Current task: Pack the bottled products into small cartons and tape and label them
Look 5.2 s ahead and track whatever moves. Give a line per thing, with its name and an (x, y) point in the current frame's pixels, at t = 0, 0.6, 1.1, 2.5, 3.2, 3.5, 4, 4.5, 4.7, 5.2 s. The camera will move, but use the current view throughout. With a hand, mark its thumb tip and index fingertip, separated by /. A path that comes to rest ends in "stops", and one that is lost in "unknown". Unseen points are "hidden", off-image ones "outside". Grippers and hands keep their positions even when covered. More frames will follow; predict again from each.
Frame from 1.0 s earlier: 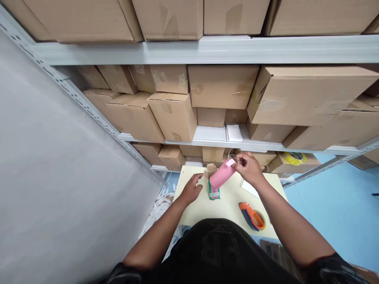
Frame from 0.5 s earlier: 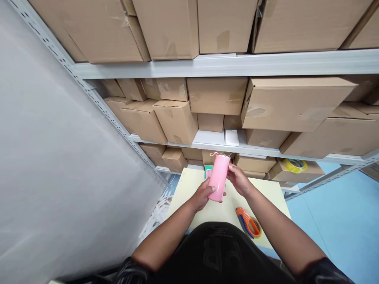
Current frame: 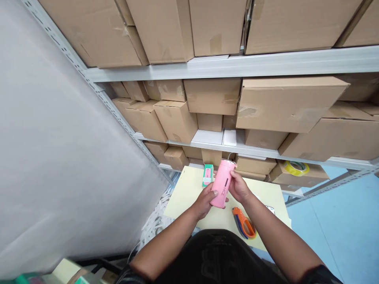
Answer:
pink bottle: (222, 184) (207, 187) (191, 187) (187, 191) (221, 189) (231, 189) (235, 180) (206, 172) (203, 174) (204, 177)
small green and white product carton: (208, 175) (208, 175) (208, 175) (208, 175) (205, 173) (208, 174) (209, 173) (201, 183) stops
left hand: (219, 191)/(223, 184) (201, 191)/(209, 186) (185, 192)/(196, 185) (183, 204)/(198, 189) (207, 172)/(203, 173) (214, 171)/(205, 166) (206, 184)/(206, 170) (201, 192)/(202, 179) stops
right hand: (228, 169)/(221, 173) (209, 176)/(209, 170) (192, 175)/(198, 169) (191, 181)/(196, 171) (226, 181)/(232, 177) (233, 184)/(239, 180) (240, 176)/(246, 172) (209, 169)/(218, 163) (204, 173)/(213, 165) (203, 178)/(209, 170)

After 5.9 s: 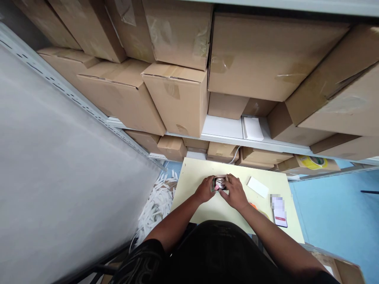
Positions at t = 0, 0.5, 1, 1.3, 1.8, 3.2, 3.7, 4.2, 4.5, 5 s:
small green and white product carton: (216, 185) (220, 183) (219, 186) (218, 188) (218, 188) (195, 165) stops
left hand: (215, 192)/(216, 177) (219, 197)/(216, 179) (215, 194)/(217, 186) (213, 194)/(215, 186) (214, 195)/(215, 188) (192, 176)/(191, 165) (184, 195)/(183, 189) (193, 246)/(191, 238) outside outside
right hand: (220, 189)/(221, 181) (225, 192)/(226, 187) (227, 178)/(228, 174) (222, 192)/(221, 188) (221, 194)/(219, 188) (196, 177)/(196, 165) (213, 196)/(213, 189) (220, 214)/(217, 210) (214, 235)/(211, 228) outside

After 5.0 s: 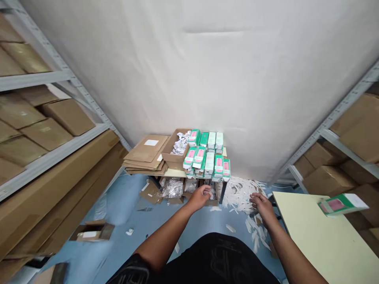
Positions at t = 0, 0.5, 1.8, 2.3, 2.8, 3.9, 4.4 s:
brown cardboard box with white label: (147, 148) (147, 148) (143, 149) (143, 150) (134, 141) (200, 134) (262, 179)
left hand: (211, 194)/(211, 189) (168, 188)/(169, 185) (125, 156)/(125, 154) (129, 151)/(132, 149) (111, 139)/(117, 138) (179, 137)/(188, 133) (238, 160)/(248, 162)
right hand: (251, 195)/(251, 194) (199, 179)/(200, 178) (146, 145)/(149, 146) (149, 143)/(151, 144) (147, 140)/(150, 143) (215, 159)/(223, 158) (288, 194)/(316, 197)

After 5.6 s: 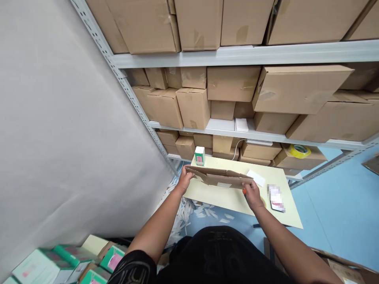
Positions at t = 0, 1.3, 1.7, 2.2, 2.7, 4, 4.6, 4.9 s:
orange and blue tape dispenser: (245, 191) (245, 191) (245, 191) (245, 191) (245, 191) (252, 196) (236, 178) (220, 176)
left hand: (193, 172)/(191, 167) (202, 170)/(204, 163) (208, 177)/(204, 162) (206, 175)/(201, 162) (201, 173)/(203, 167) (208, 176)/(211, 176) (209, 180)/(214, 180) (206, 172)/(211, 175)
right hand: (243, 182)/(243, 181) (230, 182)/(231, 178) (226, 184)/(224, 176) (226, 185)/(227, 175) (232, 199)/(228, 185) (249, 199)/(253, 197) (236, 174)/(238, 173) (217, 173)/(220, 172)

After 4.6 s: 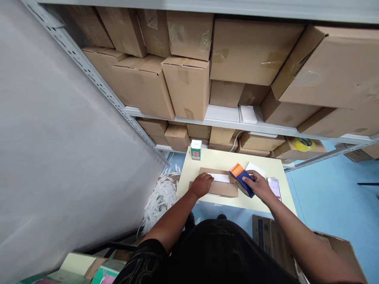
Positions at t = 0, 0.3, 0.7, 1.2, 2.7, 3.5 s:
orange and blue tape dispenser: (242, 180) (222, 178) (216, 179) (215, 178) (246, 182) (261, 193)
left hand: (210, 182)/(215, 181) (208, 175)/(213, 177) (209, 172)/(209, 174) (198, 176)/(198, 175) (208, 188)/(206, 173) (210, 188)/(210, 173)
right hand: (243, 178)/(244, 175) (221, 176)/(223, 174) (217, 179)/(218, 176) (213, 178)/(216, 176) (241, 179)/(244, 180) (256, 190)/(259, 190)

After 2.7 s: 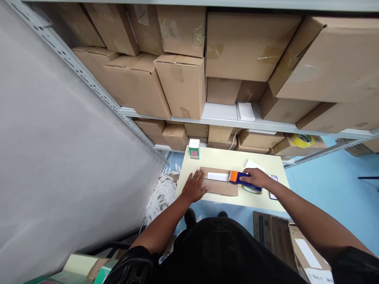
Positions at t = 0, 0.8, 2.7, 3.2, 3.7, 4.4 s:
orange and blue tape dispenser: (245, 181) (261, 191) (253, 180) stops
left hand: (207, 188)/(205, 172) (209, 188)/(209, 172) (198, 194)/(202, 183) (202, 185)/(202, 180) (206, 196)/(204, 180) (205, 179)/(204, 176)
right hand: (240, 178)/(243, 179) (255, 189)/(259, 188) (233, 201)/(232, 190) (237, 186)/(236, 183) (237, 197)/(234, 184) (238, 182)/(237, 182)

